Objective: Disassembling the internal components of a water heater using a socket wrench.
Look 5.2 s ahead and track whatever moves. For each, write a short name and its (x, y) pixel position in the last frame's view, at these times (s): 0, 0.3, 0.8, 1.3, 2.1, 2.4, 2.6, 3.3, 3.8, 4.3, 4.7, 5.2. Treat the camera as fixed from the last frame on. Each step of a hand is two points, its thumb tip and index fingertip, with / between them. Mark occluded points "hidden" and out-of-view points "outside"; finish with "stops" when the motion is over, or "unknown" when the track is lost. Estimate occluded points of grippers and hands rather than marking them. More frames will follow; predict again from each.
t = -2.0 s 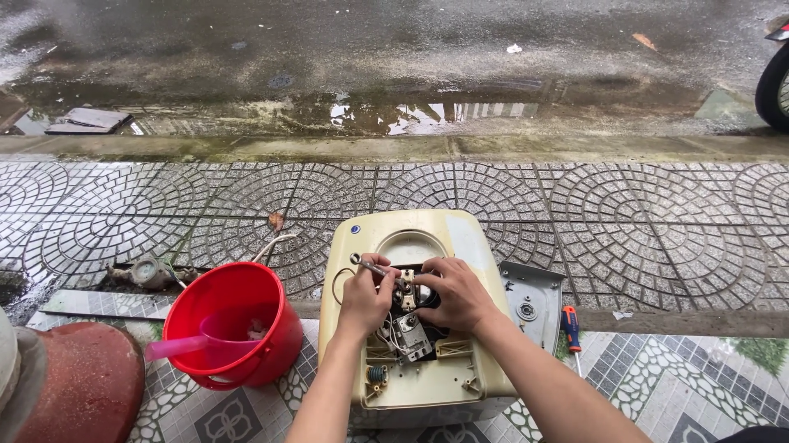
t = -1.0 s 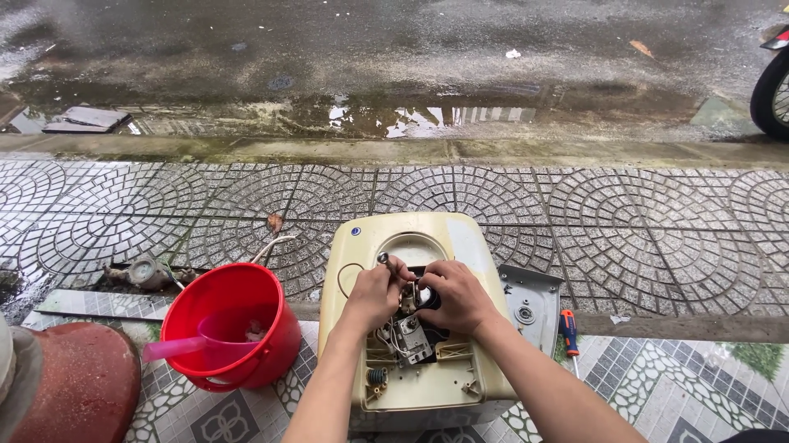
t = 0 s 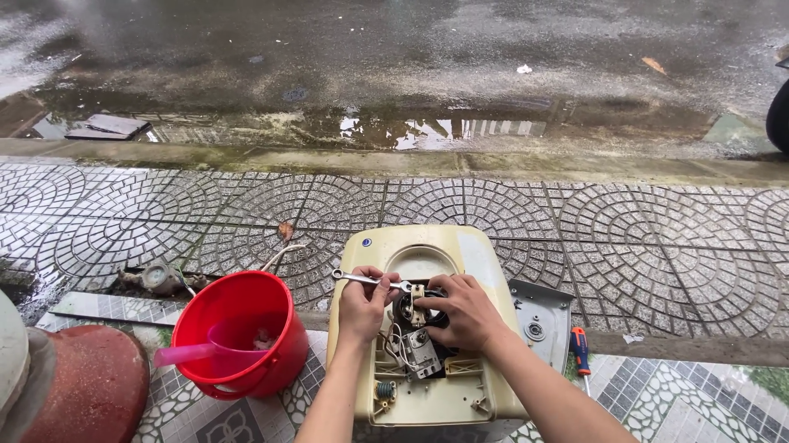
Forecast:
silver combination wrench: (371, 281) (384, 284) (401, 287) (417, 289) (374, 283) (378, 284) (384, 286) (421, 287) (385, 281) (388, 285) (387, 286) (382, 283)
left hand: (386, 277)/(381, 277) (400, 284)/(395, 285) (416, 293)/(412, 292) (418, 293)/(425, 295) (391, 280)/(385, 279) (394, 283)/(388, 282) (401, 288)/(396, 287) (427, 291)/(423, 292) (404, 285)/(393, 286) stops
right hand: (428, 330)/(418, 306) (428, 328)/(422, 297) (428, 326)/(424, 297) (428, 326)/(430, 302) (428, 330)/(417, 305) (428, 330)/(419, 306) (428, 329)/(418, 306) (427, 325)/(433, 307) (423, 327)/(433, 318) (428, 324)/(428, 301) (428, 328)/(421, 307) (427, 329)/(423, 305)

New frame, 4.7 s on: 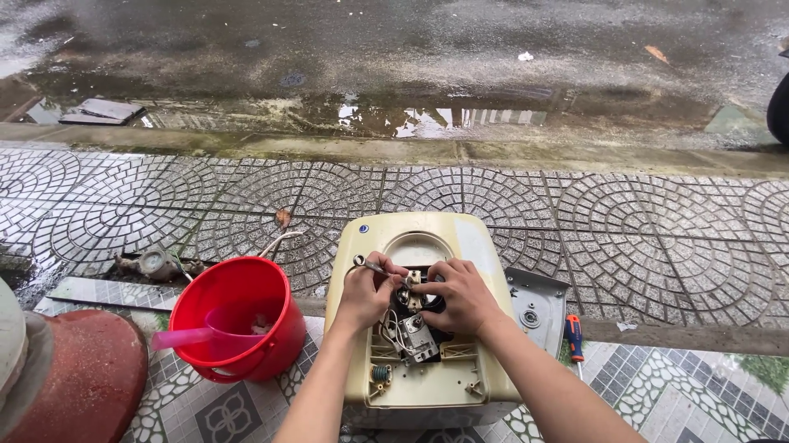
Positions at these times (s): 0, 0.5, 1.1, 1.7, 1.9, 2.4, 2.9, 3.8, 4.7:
silver combination wrench: (383, 272) (378, 269) (407, 273) (364, 258) (361, 259) (399, 265) (422, 264) (361, 259) (345, 260)
left hand: (399, 274)/(392, 273) (396, 273)/(390, 270) (416, 279)/(419, 278) (382, 255)/(370, 254) (377, 256)/(365, 254) (405, 273)/(406, 260) (414, 278)/(420, 266) (371, 252)/(356, 255) (345, 250)/(337, 255)
right hand: (424, 314)/(418, 292) (423, 315)/(419, 291) (422, 311)/(424, 289) (423, 313)/(418, 291) (423, 314)/(414, 292) (423, 312)/(422, 291) (425, 311)/(426, 291) (424, 312)/(423, 282) outside/(677, 204)

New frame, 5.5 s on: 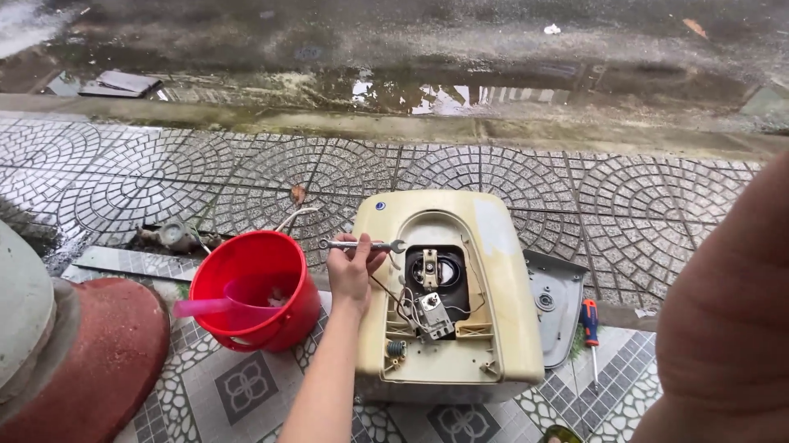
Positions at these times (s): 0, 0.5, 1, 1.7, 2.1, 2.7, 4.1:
silver combination wrench: (362, 245) (361, 247) (362, 244) (369, 243) (397, 240) (433, 250) (422, 250)
left hand: (362, 233)/(353, 239) (362, 236)/(352, 241) (363, 232)/(353, 238) (372, 233)/(361, 238) (416, 245)/(404, 240) (442, 255)/(436, 252) (434, 255)/(434, 256)
right hand: outside outside/(786, 147) outside (436, 288)/(439, 248) (437, 285)/(435, 273) (438, 286)/(439, 272) (439, 285)/(441, 266)

